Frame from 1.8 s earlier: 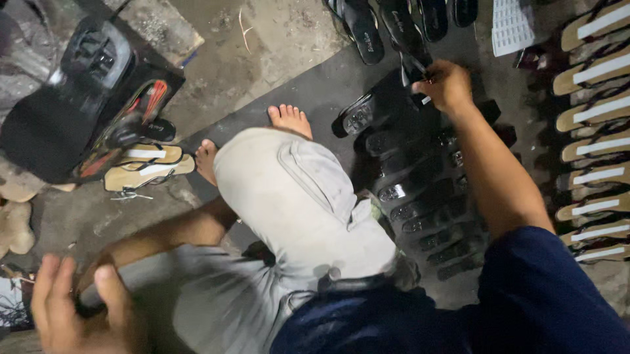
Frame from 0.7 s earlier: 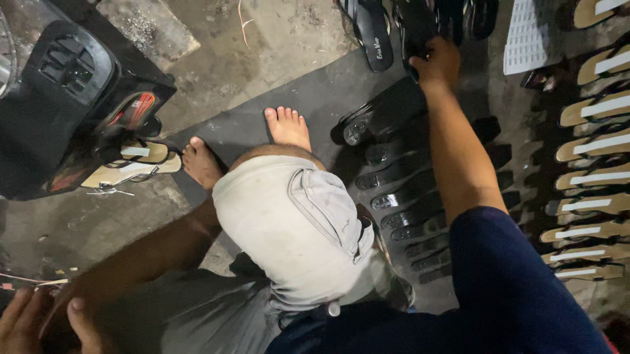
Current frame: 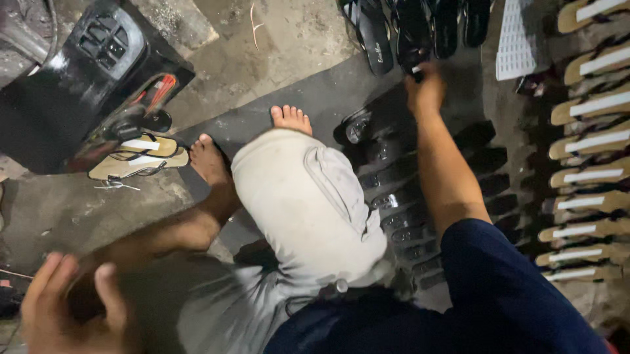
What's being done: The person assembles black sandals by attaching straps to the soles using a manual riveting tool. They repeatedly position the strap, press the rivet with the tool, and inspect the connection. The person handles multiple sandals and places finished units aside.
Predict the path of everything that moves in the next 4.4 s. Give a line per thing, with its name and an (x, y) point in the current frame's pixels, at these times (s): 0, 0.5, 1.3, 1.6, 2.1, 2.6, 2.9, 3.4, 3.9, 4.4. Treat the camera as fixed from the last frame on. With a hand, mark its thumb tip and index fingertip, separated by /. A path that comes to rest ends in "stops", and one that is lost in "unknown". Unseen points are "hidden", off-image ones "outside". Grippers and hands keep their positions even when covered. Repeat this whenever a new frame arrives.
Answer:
black rubber outsole: (71, 84) (86, 84) (110, 84) (111, 90) (68, 92) outside (3, 28) outside (80, 101) (342, 153)
black strapped sandal upper with tan underside: (136, 165) (136, 165) (136, 165) (136, 165) (136, 165) (136, 165) (136, 165) (136, 165) (129, 174) (122, 183)
left hand: (99, 278)/(74, 277) (91, 197)/(42, 180) (119, 148)/(30, 107) (107, 151)/(44, 124) (7, 156)/outside outside (37, 148)/outside outside (108, 194)/(72, 176) (133, 176)/(140, 177)
right hand: (404, 76)/(415, 65) (252, 54)/(254, 46) (138, 119)/(73, 75) (133, 127)/(79, 83) (105, 145)/(93, 103) (43, 46)/outside (75, 71)/outside (76, 69)/outside (112, 182)/outside (320, 199)/(315, 185)

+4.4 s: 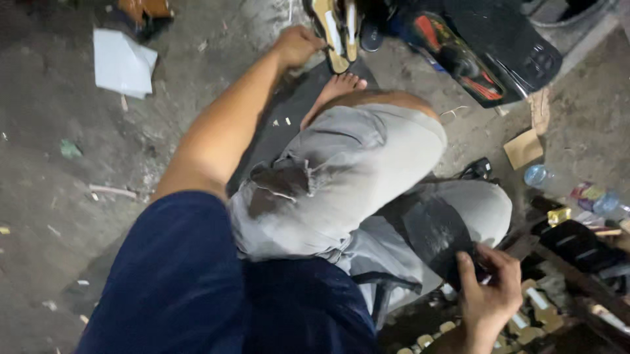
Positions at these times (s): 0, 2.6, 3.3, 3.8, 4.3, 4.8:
black rubber outsole: (443, 238) (441, 271) (441, 271) (458, 252) (458, 344) (365, 299)
black strapped sandal upper with tan underside: (329, 34) hidden (496, 223) (401, 337) (405, 331) (414, 340)
left hand: (330, 42)/(320, 43) (453, 155)/(449, 124) (496, 140)/(521, 56) (411, 276)/(439, 247) (397, 279)/(418, 240) (378, 309)/(418, 285)

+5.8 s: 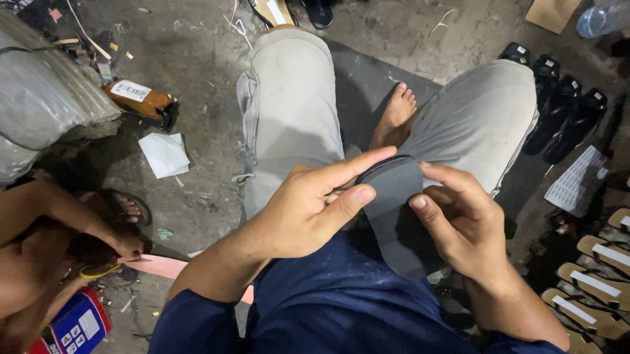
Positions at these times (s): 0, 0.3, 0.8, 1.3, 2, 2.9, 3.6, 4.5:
black rubber outsole: (402, 214) (402, 214) (396, 204) (433, 195) (431, 214) (419, 209) (383, 214) (358, 154)
black strapped sandal upper with tan underside: (379, 172) (381, 167) (402, 184) (439, 155) (452, 159) (429, 192) (422, 204) (384, 161)
left hand: (370, 192)/(389, 149) (372, 190)/(390, 147) (342, 147)/(343, 125) (375, 240)/(377, 168) (424, 198)/(405, 150) (416, 227)/(432, 194) (395, 216)/(404, 194) (475, 191)/(490, 175)
right hand: (418, 202)/(424, 169) (415, 204)/(422, 167) (443, 260)/(441, 217) (496, 167)/(519, 156) (482, 184)/(500, 161) (452, 219)/(464, 208) (458, 213)/(487, 184) (465, 199)/(480, 181)

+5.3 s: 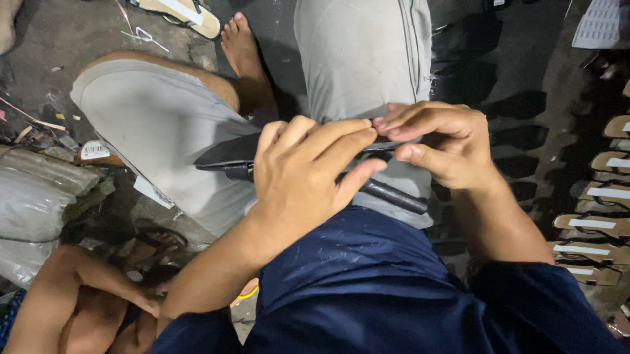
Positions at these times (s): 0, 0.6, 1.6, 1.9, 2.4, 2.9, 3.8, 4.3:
black rubber outsole: (285, 149) (294, 139) (455, 202) (388, 215) (343, 198) (332, 178) (285, 187) (300, 175)
black strapped sandal upper with tan underside: (251, 170) (252, 158) (398, 195) (366, 230) (328, 271) (320, 234) (287, 204) (305, 192)
left hand: (378, 160)/(365, 140) (384, 151)/(370, 132) (452, 313)/(443, 289) (371, 308)/(347, 289) (337, 299)/(301, 274) (315, 246)/(287, 234) (262, 211)/(242, 195) (277, 194)/(262, 176)
right hand: (398, 156)/(393, 136) (410, 151)/(400, 130) (487, 294)/(493, 249) (403, 310)/(390, 269) (365, 279)/(345, 240) (345, 226)/(341, 196) (333, 196)/(325, 178) (335, 199)/(345, 168)

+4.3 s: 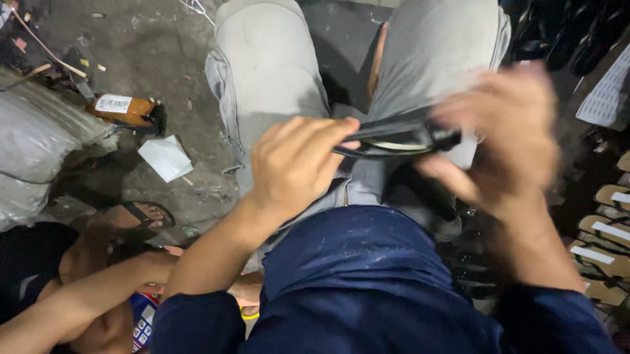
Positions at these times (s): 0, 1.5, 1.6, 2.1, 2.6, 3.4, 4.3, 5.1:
black rubber outsole: (389, 128) (357, 157) (351, 149) (349, 150) (366, 158) (367, 155) (372, 155) (347, 175)
black strapped sandal upper with tan underside: (389, 146) (345, 145) (340, 140) (335, 152) (352, 159) (352, 157) (357, 156) (326, 173)
black-handled hammer: (428, 197) hidden hidden (417, 180) (452, 219) (449, 212) (437, 224) (444, 172)
left hand: (349, 148)/(348, 123) (326, 126)/(326, 121) (317, 123)/(310, 98) (355, 140)/(318, 43) (347, 216)/(354, 103) (356, 215)/(361, 115) (358, 210)/(365, 132) (337, 204)/(317, 94)
right hand: (417, 156)/(447, 121) (380, 168)/(391, 156) (380, 167)/(390, 150) (415, 203)/(393, 163) (413, 233)/(409, 217) (394, 223)/(388, 211) (386, 217)/(387, 207) (387, 191)/(387, 180)

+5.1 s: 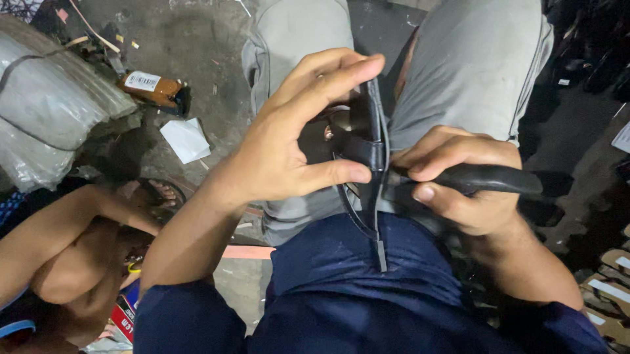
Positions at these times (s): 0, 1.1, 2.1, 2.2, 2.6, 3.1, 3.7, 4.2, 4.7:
black rubber outsole: (384, 162) (399, 178) (439, 166) (442, 167) (463, 154) (442, 174) (424, 187) (414, 196) (398, 186)
black strapped sandal upper with tan underside: (362, 157) (377, 166) (417, 170) (418, 171) (425, 147) (417, 171) (406, 183) (397, 195) (390, 185)
black-handled hammer: (472, 179) (501, 187) (551, 184) (557, 182) (596, 250) (526, 225) (499, 227) (490, 242) (482, 236)
left hand: (367, 193)/(368, 71) (390, 191)/(398, 129) (429, 167)/(442, 141) (433, 170)/(444, 146) (440, 212)/(470, 98) (428, 218)/(472, 128) (417, 228)/(450, 158) (409, 233)/(443, 177) (400, 239)/(437, 199)
right hand: (417, 188)/(419, 176) (431, 197)/(435, 184) (471, 183)/(481, 171) (479, 184)/(489, 169) (497, 230)/(517, 223) (463, 224)/(468, 216) (444, 230)/(451, 222) (437, 231)/(446, 227) (433, 237)/(441, 230)

